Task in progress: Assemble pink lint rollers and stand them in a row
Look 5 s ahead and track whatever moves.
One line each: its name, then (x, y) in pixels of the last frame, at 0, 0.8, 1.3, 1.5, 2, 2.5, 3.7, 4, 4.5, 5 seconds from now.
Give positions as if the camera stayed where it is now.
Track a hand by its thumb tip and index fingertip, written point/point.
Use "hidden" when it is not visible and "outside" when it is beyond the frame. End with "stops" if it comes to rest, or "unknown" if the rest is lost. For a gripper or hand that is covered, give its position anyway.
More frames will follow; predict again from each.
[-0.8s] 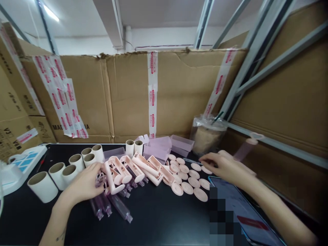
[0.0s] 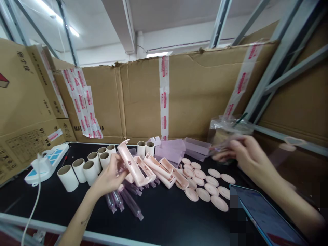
pink lint roller frame: (131, 165) (155, 187) (157, 195) (157, 195) (157, 196) (157, 195) (156, 193) (155, 192) (152, 187) (156, 193)
clear-handled screwdriver: (223, 145) (189, 166) (185, 167) (185, 167) (184, 168) (184, 169) (174, 168) stops
translucent purple roller handle: (120, 171) (138, 184) (140, 189) (140, 189) (140, 190) (139, 190) (140, 187) (140, 187) (137, 186) (138, 189)
left hand: (127, 168)/(125, 160) (152, 189)/(150, 185) (154, 195)/(153, 191) (153, 195)/(152, 191) (153, 198)/(153, 192) (153, 196)/(152, 191) (155, 196)/(151, 191) (153, 196)/(150, 192) (151, 191)/(148, 188) (150, 194)/(150, 191)
right hand: (223, 143)/(222, 143) (184, 168)/(186, 169) (185, 169)/(185, 172) (185, 169)/(185, 172) (186, 170)/(187, 173) (186, 172)/(186, 175) (177, 167)/(178, 173) (175, 168)/(176, 172) (176, 167)/(174, 167) (176, 171)/(173, 171)

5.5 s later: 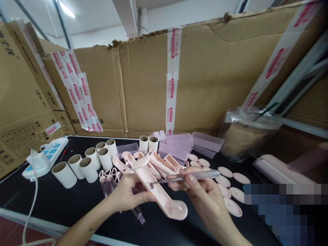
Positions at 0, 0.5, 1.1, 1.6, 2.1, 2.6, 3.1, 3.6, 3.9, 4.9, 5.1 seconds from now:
pink lint roller frame: (157, 189) (160, 204) (154, 191) (157, 193) (159, 195) (160, 200) (159, 202) (161, 205) (159, 209) (161, 202) (162, 205)
clear-handled screwdriver: (189, 178) (213, 185) (203, 185) (208, 190) (207, 188) (198, 185) (191, 181) (195, 186) (189, 185) (189, 182) (195, 184)
translucent purple roller handle: (139, 188) (138, 197) (141, 184) (141, 184) (142, 188) (141, 191) (141, 189) (141, 194) (139, 198) (139, 195) (141, 195)
left hand: (154, 199)/(156, 186) (143, 201)/(152, 193) (147, 199)/(146, 157) (150, 190)/(155, 179) (153, 194)/(154, 187) (156, 199)/(154, 189) (156, 202)/(154, 195) (159, 212)/(157, 196) (158, 220)/(157, 207) (155, 206)/(158, 195) (154, 205)/(156, 199)
right hand: (187, 177)/(183, 175) (218, 182)/(211, 181) (199, 180)/(195, 178) (199, 188)/(197, 186) (198, 186)/(195, 184) (194, 182)/(190, 180) (189, 179)/(186, 179) (192, 183)/(189, 181) (188, 183)/(185, 184) (188, 178)/(186, 180) (193, 182)/(190, 182)

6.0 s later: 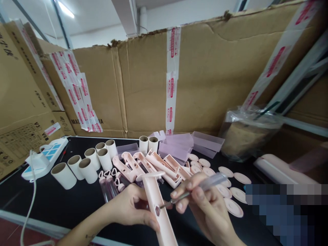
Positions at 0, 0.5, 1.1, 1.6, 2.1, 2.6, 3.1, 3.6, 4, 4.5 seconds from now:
pink lint roller frame: (160, 216) (159, 218) (150, 196) (157, 205) (158, 205) (158, 205) (159, 207) (157, 211) (154, 210) (154, 183)
clear-handled screwdriver: (195, 191) (203, 197) (231, 191) (207, 200) (206, 199) (205, 199) (205, 198) (199, 199) (194, 199) (188, 206)
translucent purple roller handle: (142, 204) (141, 209) (134, 186) (137, 196) (137, 195) (138, 195) (139, 197) (138, 200) (136, 197) (140, 188)
left hand: (158, 228)/(162, 211) (156, 230)/(151, 222) (146, 192)/(140, 173) (153, 204)/(156, 198) (154, 202)/(158, 201) (155, 202)/(160, 200) (155, 206)/(159, 201) (155, 218)/(162, 206) (151, 218)/(158, 203) (147, 192)/(148, 182)
right hand: (197, 190)/(192, 189) (212, 193)/(205, 193) (215, 188)/(222, 183) (183, 197)/(180, 191) (184, 197)/(181, 196) (186, 196)/(182, 197) (185, 197)/(182, 196) (181, 200)/(178, 199) (179, 202)/(175, 198) unknown

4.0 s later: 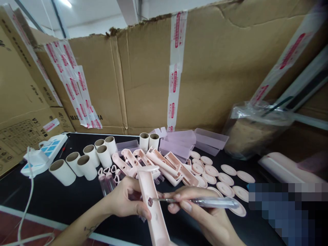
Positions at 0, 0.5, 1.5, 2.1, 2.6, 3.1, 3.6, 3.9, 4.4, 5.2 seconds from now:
pink lint roller frame: (154, 210) (154, 181) (161, 190) (157, 197) (150, 191) (161, 208) (162, 209) (161, 210) (159, 212) (143, 185)
clear-handled screwdriver: (197, 202) (192, 209) (181, 225) (181, 232) (269, 192) (208, 198) (210, 200) (210, 204) (199, 199) outside
translucent purple roller handle: (135, 196) (139, 186) (148, 194) (140, 191) (134, 189) (139, 200) (141, 202) (140, 201) (140, 203) (127, 189)
left hand: (151, 220)/(158, 202) (147, 191)/(149, 181) (143, 187)/(147, 192) (150, 195)/(149, 201) (145, 187)/(147, 178) (160, 219)/(159, 203) (162, 223)/(165, 201) (162, 218)/(161, 207) (160, 230)/(163, 213) (141, 195)/(142, 186)

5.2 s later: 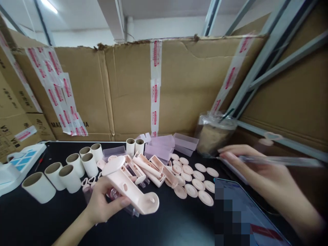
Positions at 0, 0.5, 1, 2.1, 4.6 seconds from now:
pink lint roller frame: (129, 187) (132, 184) (142, 191) (157, 198) (158, 212)
clear-handled screwdriver: (264, 161) (202, 160) (203, 162) stops
translucent purple roller handle: (114, 193) (114, 193) (124, 200) (80, 210) (77, 214)
left hand: (127, 197)/(128, 189) (131, 192)/(134, 184) (143, 204)/(143, 188) (76, 218)/(89, 209) outside
right hand: (222, 152)/(219, 155) (201, 157)/(204, 161) (172, 188)/(165, 169) (167, 204)/(163, 207) (193, 214)/(187, 215)

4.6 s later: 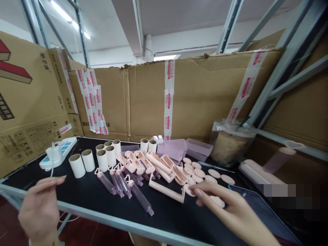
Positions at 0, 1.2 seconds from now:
pink lint roller frame: (167, 191) (172, 164)
translucent purple roller handle: (106, 182) (146, 166)
left hand: (52, 192)/(63, 181) (150, 168)/(154, 161)
right hand: (195, 193)/(192, 198) (167, 168)/(164, 159)

